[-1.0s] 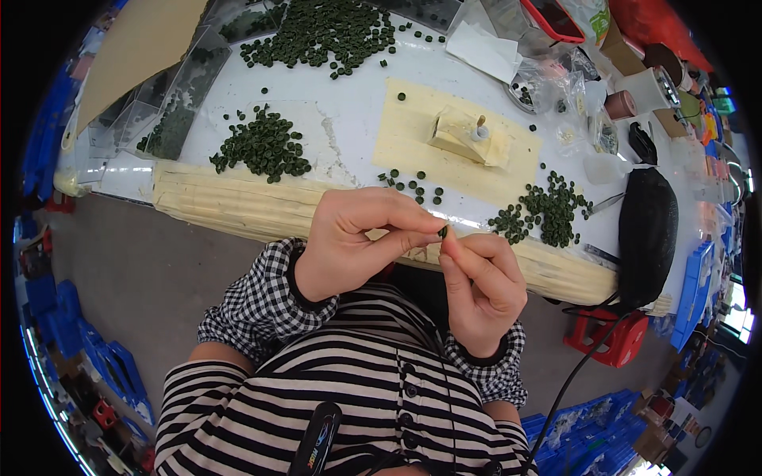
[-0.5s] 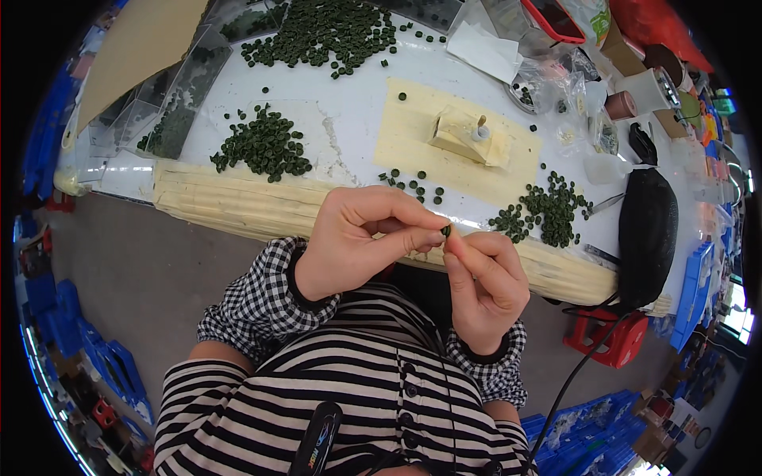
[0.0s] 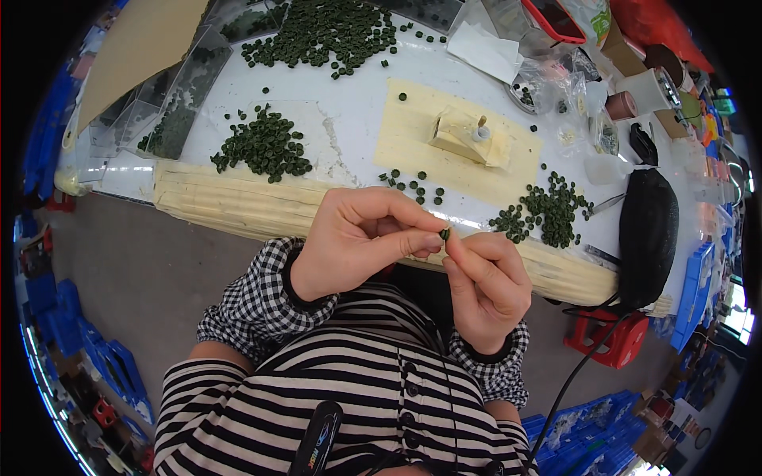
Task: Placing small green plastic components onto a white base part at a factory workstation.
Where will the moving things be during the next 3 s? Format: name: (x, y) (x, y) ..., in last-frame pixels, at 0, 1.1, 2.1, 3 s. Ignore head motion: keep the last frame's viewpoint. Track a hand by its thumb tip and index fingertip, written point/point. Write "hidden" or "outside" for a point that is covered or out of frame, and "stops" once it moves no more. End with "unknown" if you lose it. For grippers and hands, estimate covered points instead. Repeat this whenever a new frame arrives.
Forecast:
small green plastic component: (445, 234) (442, 239) (438, 233) (394, 171)
left hand: (427, 240)/(437, 222) (423, 244)/(435, 234) (417, 238)/(428, 227) (361, 177)/(374, 165)
right hand: (446, 257)/(449, 236) (444, 260)/(442, 241) (451, 252)/(459, 229) (483, 224)/(487, 214)

